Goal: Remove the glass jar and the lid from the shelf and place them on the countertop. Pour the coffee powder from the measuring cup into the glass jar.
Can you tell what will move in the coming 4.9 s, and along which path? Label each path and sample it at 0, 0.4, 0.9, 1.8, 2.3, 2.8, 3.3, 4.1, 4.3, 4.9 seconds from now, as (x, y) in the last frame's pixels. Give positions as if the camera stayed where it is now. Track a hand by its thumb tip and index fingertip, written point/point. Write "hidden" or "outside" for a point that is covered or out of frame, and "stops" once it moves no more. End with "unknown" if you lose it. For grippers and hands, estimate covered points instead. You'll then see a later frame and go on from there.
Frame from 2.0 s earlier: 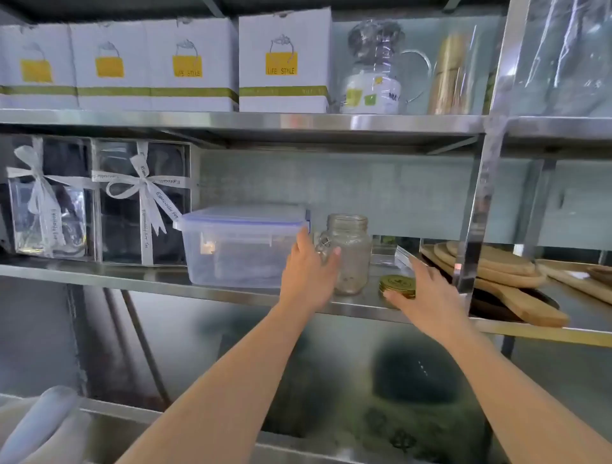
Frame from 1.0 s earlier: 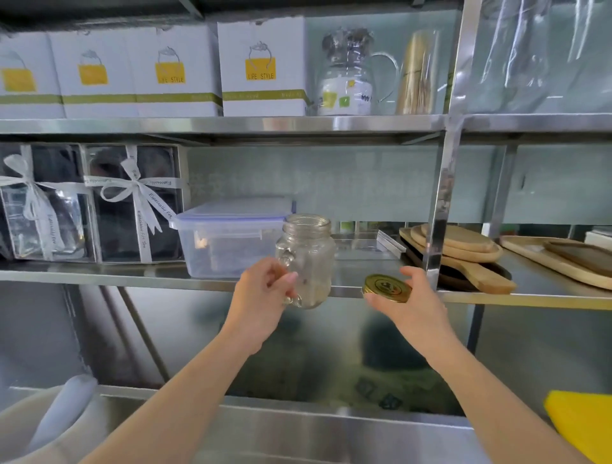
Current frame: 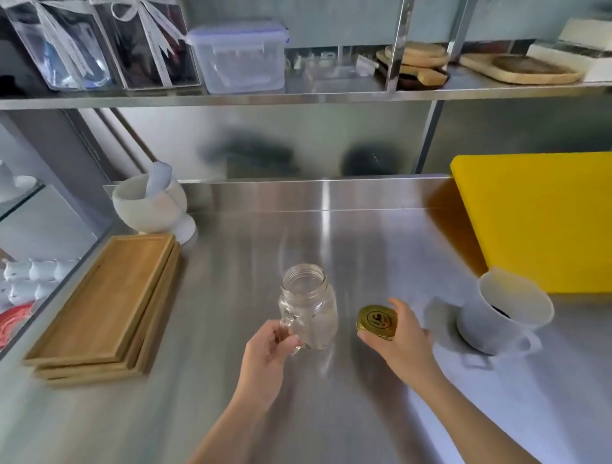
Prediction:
glass jar with handle: (309, 307) (314, 331) (318, 336) (318, 336) (318, 336) (318, 336) (318, 336) (318, 336) (320, 332) (326, 341)
gold metal lid: (379, 321) (370, 351) stops
small plastic measuring cup: (503, 314) (503, 314) (503, 314) (506, 313) (494, 313) (465, 291) (442, 302) (398, 306) (388, 309) (389, 306)
left hand: (295, 341)/(297, 340) (299, 369)/(295, 371) (302, 342)/(294, 319) (494, 283)/(488, 282) (473, 304)/(477, 315) (451, 286)/(437, 275) (430, 288)/(419, 285) (344, 339)/(278, 293) (343, 344)/(287, 303) (341, 365)/(316, 301)
right hand: (359, 325)/(388, 293) (355, 362)/(375, 337) (378, 352)/(398, 324) (520, 339)/(520, 338) (516, 323)/(523, 338) (506, 301)/(498, 299) (490, 287)/(483, 291) (434, 278)/(435, 297) (422, 279)/(425, 298) (414, 282)/(425, 289)

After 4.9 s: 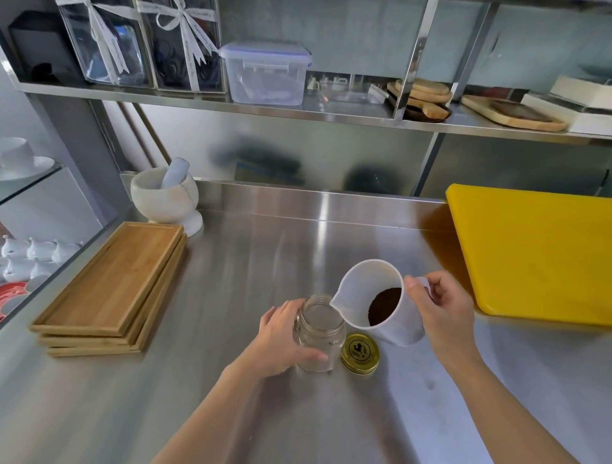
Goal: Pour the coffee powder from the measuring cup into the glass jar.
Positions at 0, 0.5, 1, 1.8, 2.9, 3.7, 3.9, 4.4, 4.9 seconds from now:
small plastic measuring cup: (382, 302) (372, 290) (359, 283) (345, 286) (339, 279) (338, 271) stops
right hand: (406, 282)/(414, 291) (388, 266)/(386, 266) (356, 254)/(362, 252) (336, 266)/(346, 262) (328, 275)/(341, 263) (327, 270)/(338, 258) (330, 272)/(341, 259) (328, 279)/(338, 266) (330, 278)/(339, 263)

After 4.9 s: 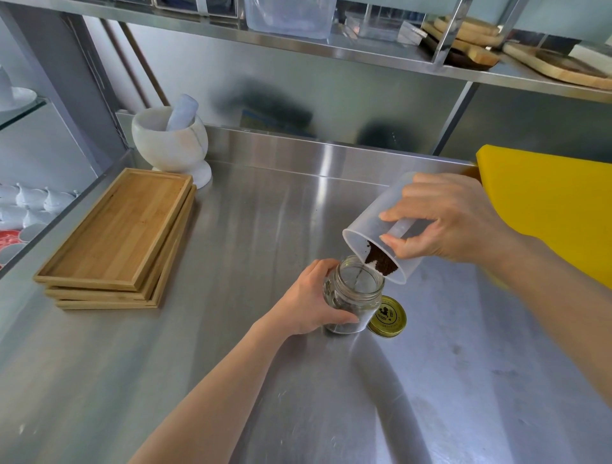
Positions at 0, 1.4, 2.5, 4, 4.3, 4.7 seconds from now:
small plastic measuring cup: (390, 231) (384, 226) (381, 233) (380, 227) stops
left hand: (358, 316)/(344, 266) (361, 318)/(343, 265) (351, 314)/(341, 243) (353, 313)/(335, 260) stops
right hand: (379, 238)/(388, 222) (374, 236)/(382, 222) (368, 248)/(379, 236) stops

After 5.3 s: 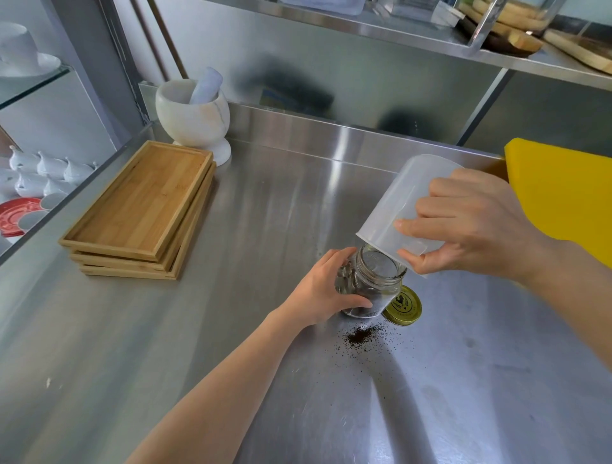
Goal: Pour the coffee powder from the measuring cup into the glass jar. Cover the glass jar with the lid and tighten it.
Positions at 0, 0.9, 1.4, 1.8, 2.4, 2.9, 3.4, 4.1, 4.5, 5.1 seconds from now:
glass jar with handle: (372, 283) (372, 280) (372, 280) (375, 280) (375, 280) (374, 280) (369, 275) (357, 274) (351, 273) (350, 273)
small plastic measuring cup: (408, 210) (467, 254) (474, 281) (477, 277) stops
left hand: (370, 300)/(354, 246) (373, 301)/(358, 250) (371, 301)/(359, 250) (373, 301)/(364, 250) (362, 282)/(350, 251) (346, 266)/(342, 288) (339, 262)/(338, 291) (337, 258)/(329, 282) (329, 252)/(320, 273) (330, 250)/(321, 271)
right hand: (399, 243)/(409, 226) (505, 248)/(501, 258) (503, 285)/(502, 281) (542, 279)/(549, 280) (425, 275)/(409, 262) (409, 279)/(392, 269) (392, 279)/(400, 253) (370, 310)/(385, 259) (360, 326)/(378, 258) (374, 319)/(387, 257)

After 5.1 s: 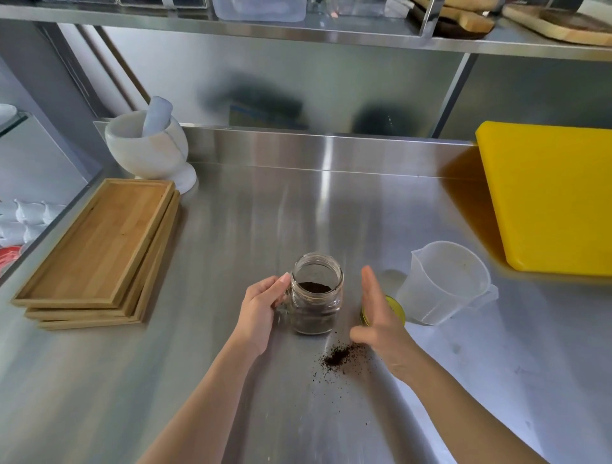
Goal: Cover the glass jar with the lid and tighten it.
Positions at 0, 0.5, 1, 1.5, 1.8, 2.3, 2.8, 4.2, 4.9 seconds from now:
glass jar with handle: (316, 295) (328, 293) (334, 284) (332, 281) (332, 284) (329, 288) (324, 289) (321, 300) (324, 298)
gold metal lid: (391, 310) (391, 310) (391, 310) (391, 310) (391, 310) (375, 310) (382, 282) (314, 264) (317, 266)
left hand: (291, 274)/(287, 296) (310, 267)/(285, 294) (313, 257)/(294, 286) (309, 258)/(304, 286) (307, 262)/(289, 287) (305, 266)/(286, 290) (301, 268)/(294, 284) (299, 265)/(310, 283) (301, 266)/(304, 290)
right hand: (347, 340)/(357, 270) (325, 346)/(326, 282) (330, 344)/(335, 277) (328, 336)/(350, 261) (339, 322)/(355, 263) (360, 320)/(373, 286) (362, 289)/(381, 265) (298, 291)/(315, 248) (320, 296)/(298, 254)

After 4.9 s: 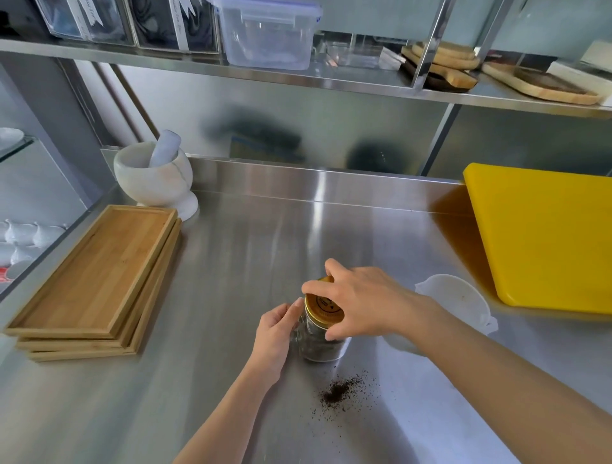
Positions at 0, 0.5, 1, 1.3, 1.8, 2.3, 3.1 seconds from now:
left hand: (302, 298)/(305, 322) (309, 296)/(308, 320) (308, 293)/(304, 318) (339, 356)/(313, 290) (341, 353)/(325, 288) (341, 352)/(324, 287) (332, 354)/(331, 289)
right hand: (322, 330)/(300, 287) (345, 327)/(300, 297) (320, 332)/(304, 284) (335, 331)/(302, 289) (312, 326)/(326, 282) (313, 320)/(336, 281) (321, 329)/(324, 283)

